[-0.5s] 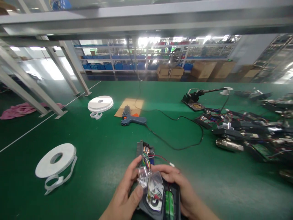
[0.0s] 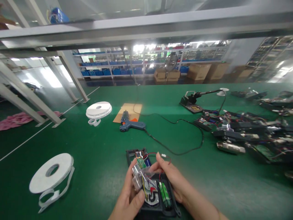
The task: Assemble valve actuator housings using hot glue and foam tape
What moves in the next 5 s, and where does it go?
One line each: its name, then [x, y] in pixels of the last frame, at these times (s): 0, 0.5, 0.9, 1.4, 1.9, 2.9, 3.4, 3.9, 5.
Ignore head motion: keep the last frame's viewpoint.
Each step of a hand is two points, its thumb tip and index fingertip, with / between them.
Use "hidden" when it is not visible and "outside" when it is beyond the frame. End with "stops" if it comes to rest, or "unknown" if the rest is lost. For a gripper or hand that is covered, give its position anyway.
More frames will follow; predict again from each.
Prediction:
black actuator housing with wired circuit-board cover: [150, 186] [145, 181] [143, 185] [145, 184] [146, 183] [142, 190] [145, 192] [148, 193] [148, 196]
left hand: [142, 192]/[136, 160] [144, 202]/[142, 168] [150, 203]/[141, 165] [123, 175]/[128, 172] [141, 163]/[141, 168] [139, 189]/[128, 190] [129, 188]/[130, 190] [132, 172]/[127, 177] [133, 183]/[134, 189]
right hand: [154, 152]/[149, 174] [155, 185]/[154, 166] [150, 199]/[146, 183] [149, 191]/[145, 179] [152, 196]/[146, 182] [148, 212]/[143, 190] [152, 209]/[145, 190] [152, 213]/[145, 191] outside/[140, 191]

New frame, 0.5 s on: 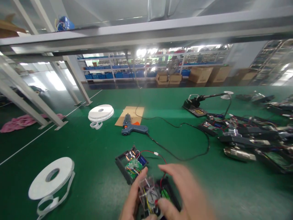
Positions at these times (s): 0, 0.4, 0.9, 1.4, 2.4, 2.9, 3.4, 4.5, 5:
black actuator housing with wired circuit-board cover: [149, 189] [147, 194] [149, 193] [149, 192] [146, 200] [149, 202] [153, 204] [153, 207] [151, 207]
left hand: [148, 213]/[145, 174] [155, 215]/[144, 171] [125, 182]/[131, 178] [144, 169]/[144, 174] [143, 199]/[131, 199] [132, 196]/[133, 199] [135, 179]/[130, 185] [136, 191]/[138, 198] [133, 190]/[137, 188]
right hand: [159, 195]/[158, 172] [154, 209]/[149, 192] [153, 200]/[148, 187] [156, 206]/[150, 190] outside/[146, 200] outside/[148, 199] outside/[148, 200] outside/[144, 200] outside/[145, 200]

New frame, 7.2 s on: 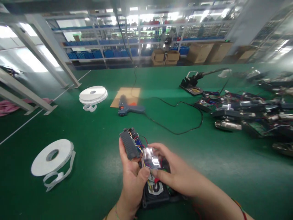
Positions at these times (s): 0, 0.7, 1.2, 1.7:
left hand: [146, 162]/[122, 139] [141, 157]/[125, 141] [140, 154]/[125, 141] [140, 158]/[127, 141]
right hand: [154, 173]/[147, 149] [150, 168]/[143, 155] [162, 176]/[157, 164] [151, 194]/[143, 176]

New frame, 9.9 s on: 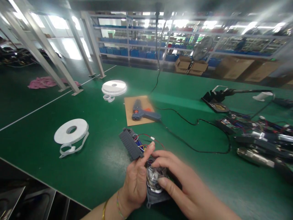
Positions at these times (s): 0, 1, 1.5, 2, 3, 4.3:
left hand: [144, 167]/[152, 148] [145, 166]/[155, 146] [146, 167]/[156, 147] [147, 176]/[153, 150] [147, 183]/[153, 157] [143, 176]/[154, 159]
right hand: [162, 179]/[152, 169] [163, 187]/[152, 174] [163, 189]/[152, 178] [164, 186]/[154, 178] [161, 191]/[159, 172] [166, 188]/[160, 183]

